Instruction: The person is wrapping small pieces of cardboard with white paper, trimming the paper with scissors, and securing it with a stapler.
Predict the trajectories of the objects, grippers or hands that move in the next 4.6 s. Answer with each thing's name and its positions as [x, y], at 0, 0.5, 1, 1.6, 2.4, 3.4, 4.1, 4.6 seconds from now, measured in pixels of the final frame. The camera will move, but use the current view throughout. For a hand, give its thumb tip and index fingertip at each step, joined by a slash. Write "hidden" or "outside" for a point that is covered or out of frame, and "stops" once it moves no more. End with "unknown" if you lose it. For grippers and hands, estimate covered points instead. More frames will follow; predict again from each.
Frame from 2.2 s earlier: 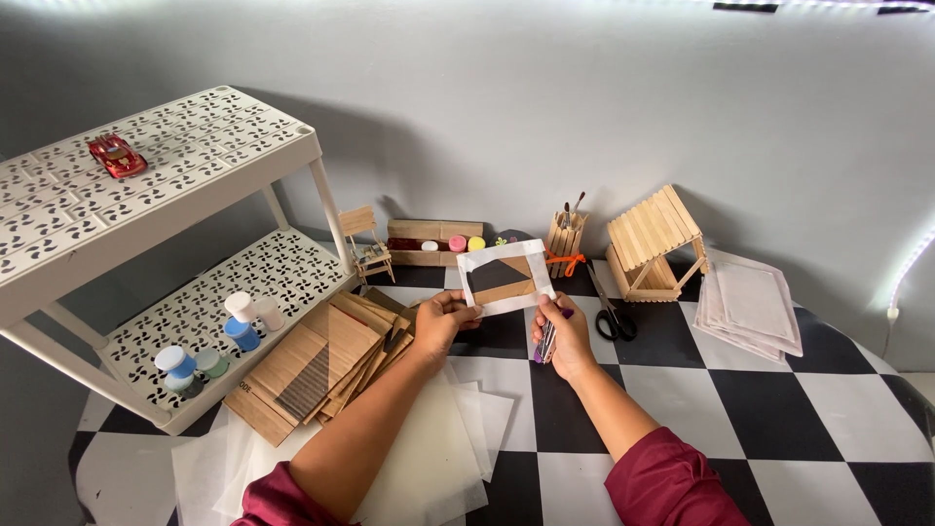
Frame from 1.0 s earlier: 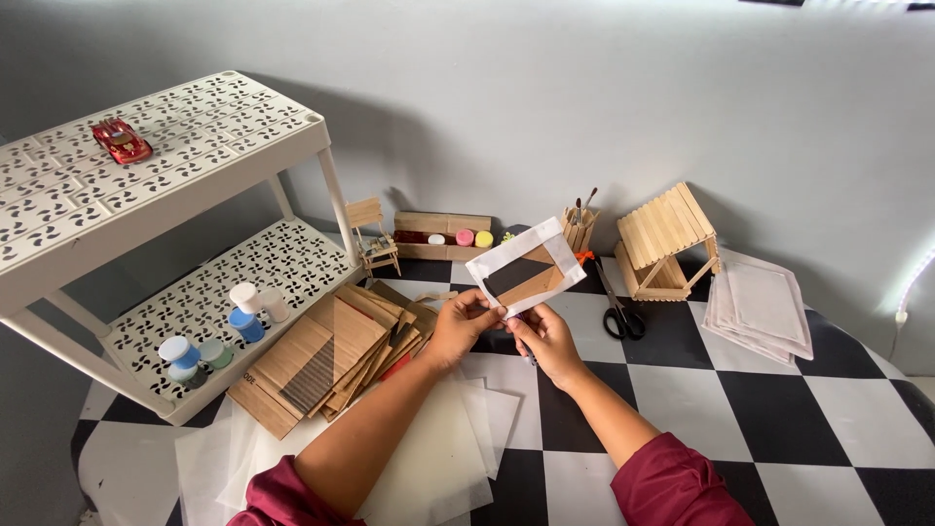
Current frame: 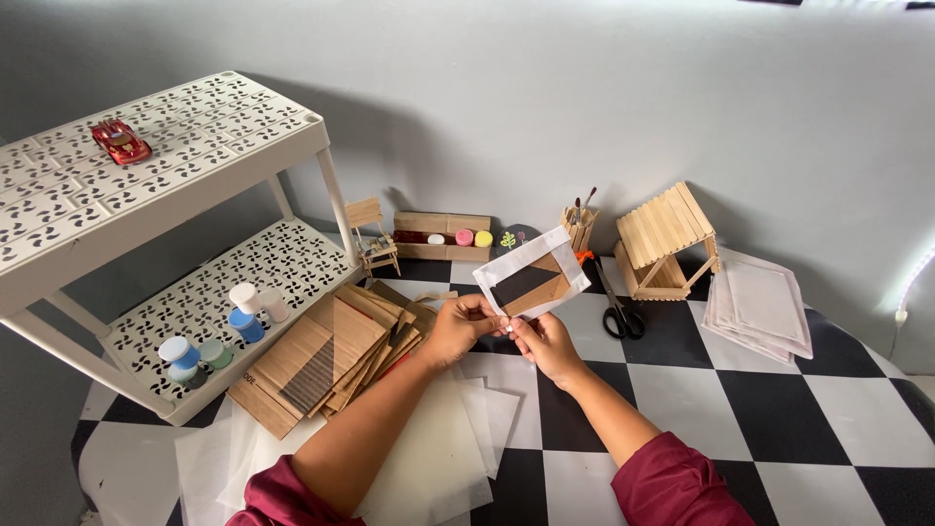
small cardboard wrapped in white paper: [532, 275] [526, 271] [497, 335] [534, 332] [512, 301] [510, 305] [522, 302] [553, 299]
purple stapler: [516, 338] [524, 341] [559, 290] [601, 277] [622, 281] stops
left hand: [511, 322]/[503, 319] [510, 320]/[501, 318] [482, 298]/[486, 288] [493, 314]/[497, 291] [484, 298]/[472, 265] [475, 284]/[483, 281] [552, 356]/[558, 315] [539, 336]/[520, 267]
right hand: [514, 318]/[513, 328] [513, 314]/[512, 322] [555, 308]/[574, 270] [608, 298]/[612, 291] [536, 311]/[536, 313] [527, 312]/[527, 319] [552, 302]/[549, 279] [555, 296]/[555, 271]

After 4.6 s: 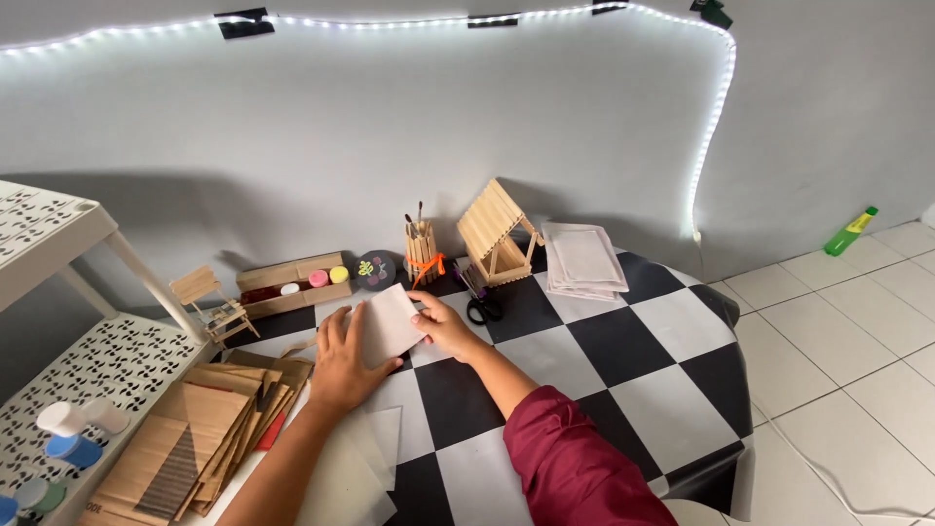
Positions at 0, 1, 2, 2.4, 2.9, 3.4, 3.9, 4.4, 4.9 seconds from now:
small cardboard wrapped in white paper: [386, 324] [600, 239] [571, 259] [563, 256] [576, 253] stops
thin white paper sheet: [321, 475] [321, 475] [321, 475] [321, 475] [321, 475] [291, 518] [297, 519] [345, 453] [383, 367]
left hand: [400, 361]/[362, 303] [591, 252]/[581, 239] [582, 289]/[565, 269] [567, 304]/[558, 262] [343, 335]/[335, 297] [246, 417]/[234, 390] [244, 424]/[240, 390] [311, 399]/[313, 384] [321, 342]/[307, 315]
right hand: [412, 317]/[406, 294] [627, 245]/[634, 237] [602, 266]/[588, 260] [582, 256]/[587, 238] [398, 321]/[383, 318] [315, 435]/[318, 423] [320, 429]/[320, 419] [351, 350]/[344, 331] [392, 313]/[391, 297]

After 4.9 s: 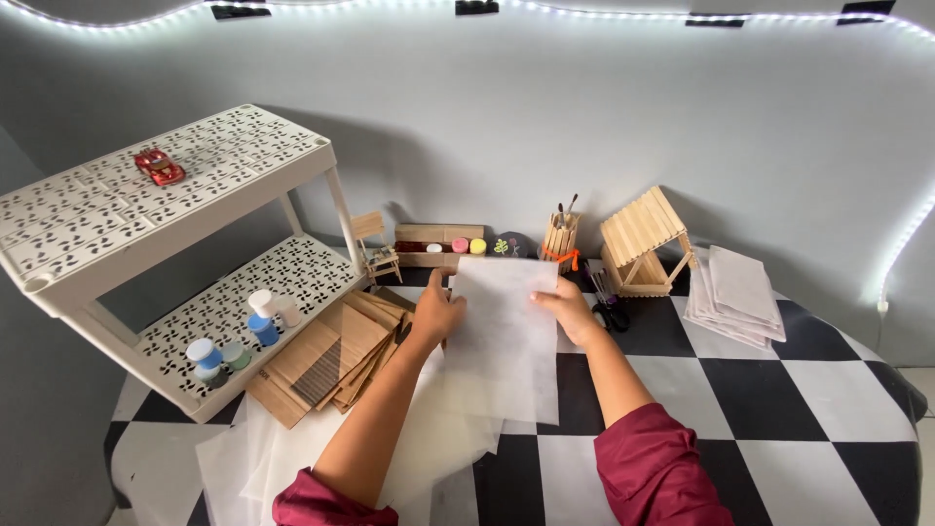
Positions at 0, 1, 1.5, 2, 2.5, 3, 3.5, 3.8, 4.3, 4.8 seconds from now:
thin white paper sheet: [501, 340] [514, 368] stops
left hand: [460, 301]/[452, 274] [506, 335]/[503, 303] [501, 336]/[502, 310] [511, 340]/[503, 310] [504, 344]/[504, 297] [500, 340]/[493, 309] [491, 318]/[495, 306] [441, 321]/[444, 308] [328, 435]/[331, 374] [288, 398]/[295, 376]
right hand: [525, 294]/[526, 279] [512, 320]/[507, 289] [514, 316]/[510, 296] [511, 313]/[504, 300] [511, 318]/[505, 280] [510, 316]/[503, 294] [508, 318]/[503, 302] [461, 336]/[450, 323] [386, 334]/[387, 322] [382, 348]/[385, 341]

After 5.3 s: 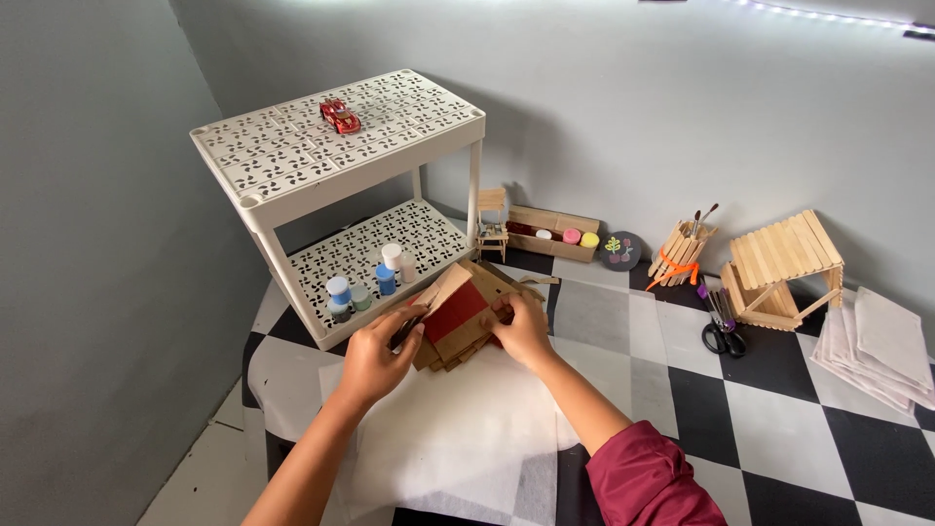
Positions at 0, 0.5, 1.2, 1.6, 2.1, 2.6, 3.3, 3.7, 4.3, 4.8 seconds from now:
thin white paper sheet: [603, 355] [603, 355] [603, 355] [603, 355] [608, 352] [600, 332] [600, 335] [604, 339] [604, 308] [607, 306]
brown cardboard piece with black stripes: [431, 302] [453, 308] [608, 344] [603, 354] [606, 350] [597, 333] [597, 339] [601, 342] [603, 315] [607, 311]
left hand: [420, 327]/[425, 309] [467, 360]/[472, 340] [511, 349]/[516, 336] [569, 321]/[548, 310] [573, 303]/[573, 302] [584, 308]/[593, 277] [587, 310]/[582, 238] [604, 319]/[583, 240] [589, 296]/[550, 245] [606, 308]/[601, 290]
right hand: [480, 315]/[494, 309] [499, 305]/[498, 281] [644, 303]/[645, 291] [633, 317]/[636, 308] [638, 320]/[640, 312] [648, 304]/[660, 291] [661, 305]/[694, 277] [654, 306]/[691, 266] [631, 300]/[639, 293] [639, 295]/[644, 293]

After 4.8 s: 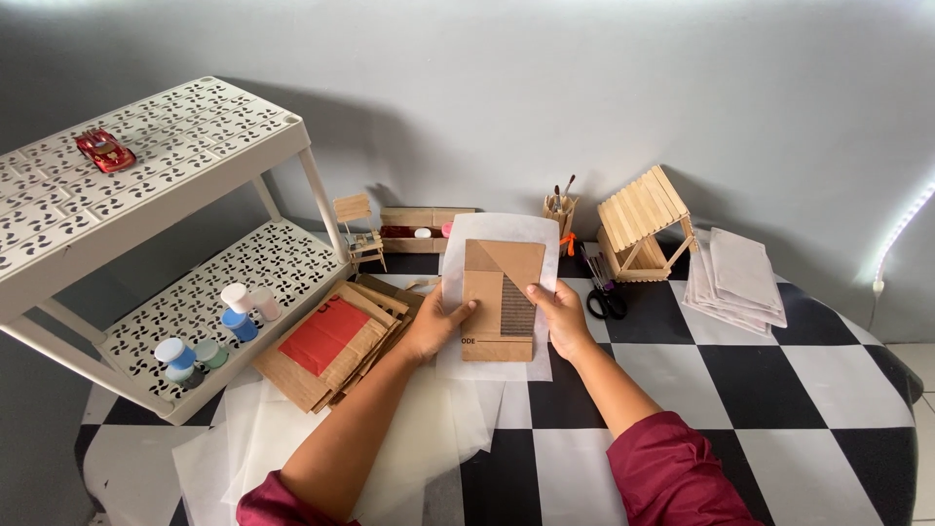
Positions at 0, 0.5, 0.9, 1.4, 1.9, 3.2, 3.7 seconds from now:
thin white paper sheet: [498, 297] [497, 298] [495, 293] [487, 283] [483, 282] [475, 285] [475, 285]
brown cardboard piece with black stripes: [500, 301] [500, 298] [498, 294] [489, 287] [486, 287] [479, 277] [479, 275]
black scissors: [603, 295] [603, 295] [603, 295] [603, 295] [601, 313] [599, 353] [607, 346]
left hand: [489, 304]/[482, 285] [483, 301]/[480, 286] [477, 297]/[472, 282] [467, 286]/[459, 259] [464, 287]/[453, 259] [461, 279]/[456, 267] [463, 281]/[457, 267]
right hand: [520, 282]/[526, 278] [519, 280]/[524, 282] [542, 282]/[540, 293] [606, 312]/[615, 291] [597, 328]/[616, 308] [607, 376]/[588, 356] [614, 375]/[592, 351]

